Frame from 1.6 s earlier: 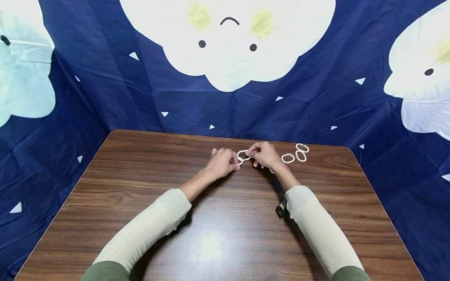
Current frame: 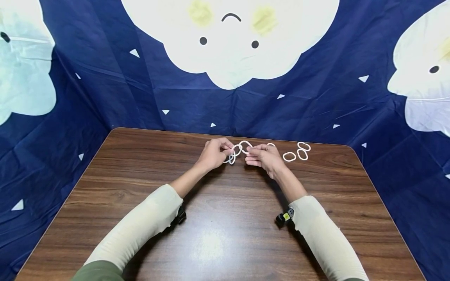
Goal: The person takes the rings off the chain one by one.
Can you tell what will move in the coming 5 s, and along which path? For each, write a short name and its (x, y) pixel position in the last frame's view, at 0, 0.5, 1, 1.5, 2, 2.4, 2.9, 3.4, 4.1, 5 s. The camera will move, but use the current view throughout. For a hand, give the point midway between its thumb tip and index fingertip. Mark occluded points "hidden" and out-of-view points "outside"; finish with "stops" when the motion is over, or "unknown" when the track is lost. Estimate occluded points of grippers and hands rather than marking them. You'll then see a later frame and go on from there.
white oval plastic ring: (245, 148) (245, 146) (246, 146) (248, 147) (251, 148) (255, 151) (258, 158) (259, 164) stops
white oval plastic ring: (236, 151) (237, 147) (238, 147) (238, 147) (238, 149) (237, 151) (239, 157) (240, 166) (241, 170) (240, 171)
left hand: (227, 150) (227, 146) (229, 147) (229, 147) (229, 149) (229, 153) (230, 161) (232, 171) stops
right hand: (243, 149) (242, 149) (242, 148) (243, 148) (246, 150) (250, 154) (255, 160) (257, 166) stops

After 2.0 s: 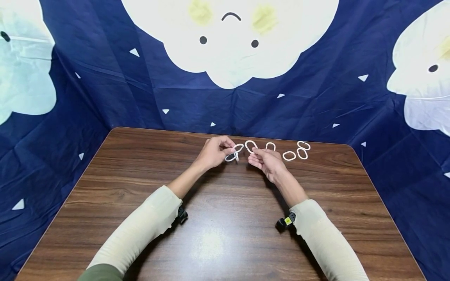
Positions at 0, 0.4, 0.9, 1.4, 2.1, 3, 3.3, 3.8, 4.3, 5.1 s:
white oval plastic ring: (251, 148) (255, 151) (258, 157) (259, 163) stops
white oval plastic ring: (238, 148) (237, 151) (239, 157) (240, 165) (241, 170) stops
left hand: (229, 148) (229, 152) (230, 160) (232, 170) (233, 176) (232, 173) (229, 169) (224, 166) (222, 164) (221, 163)
right hand: (246, 150) (250, 153) (255, 160) (257, 165) (258, 167) (259, 167) (260, 167) (258, 170) (255, 170) (241, 172)

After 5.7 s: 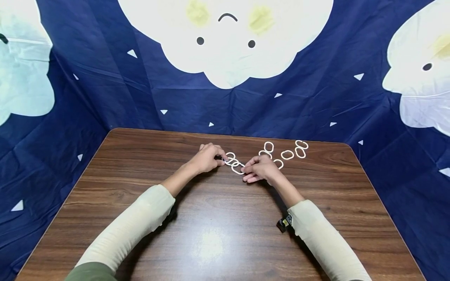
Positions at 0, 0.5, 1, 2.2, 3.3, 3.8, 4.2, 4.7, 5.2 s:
white oval plastic ring: (238, 169) (239, 165) (240, 160) (240, 160) (239, 160) (239, 158) (239, 158) (240, 158) (244, 164)
white oval plastic ring: (230, 158) (228, 157) (228, 161) (231, 165) (236, 168) (237, 167) (234, 166) (233, 171) (230, 168)
left hand: (220, 163) (220, 163) (223, 159) (228, 155) (227, 152) (226, 151) (226, 153) (227, 156) (219, 154)
right hand: (237, 170) (238, 166) (238, 160) (236, 156) (235, 155) (235, 154) (236, 153) (237, 154) (243, 161)

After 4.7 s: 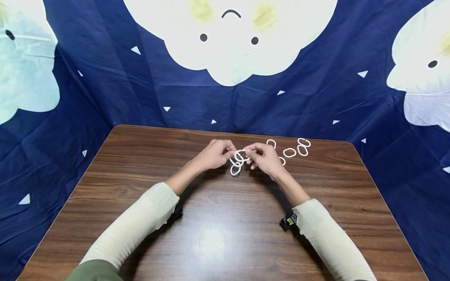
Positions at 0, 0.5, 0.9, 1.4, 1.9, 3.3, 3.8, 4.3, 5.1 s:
white oval plastic ring: (243, 155) (247, 161) (249, 168) stops
white oval plastic ring: (236, 158) (231, 155) (225, 156) stops
white oval plastic ring: (236, 169) (233, 166) (226, 165) stops
left hand: (229, 153) (222, 151) (216, 153) (215, 153) (214, 153) (210, 152) (212, 154) (213, 156) (213, 158)
right hand: (239, 151) (245, 158) (246, 165) (249, 168) (251, 167) (245, 164) (234, 165) (227, 167) (222, 168)

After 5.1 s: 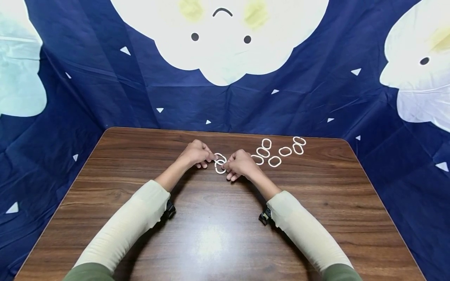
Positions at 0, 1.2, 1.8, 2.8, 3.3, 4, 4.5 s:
white oval plastic ring: (220, 166) (227, 161) (231, 156) (233, 161) stops
left hand: (208, 159) (212, 158) (214, 158) (207, 160) (204, 161) (205, 158) (195, 154)
right hand: (217, 169) (223, 160) (229, 155) (230, 163) (230, 166) (233, 164) (246, 159)

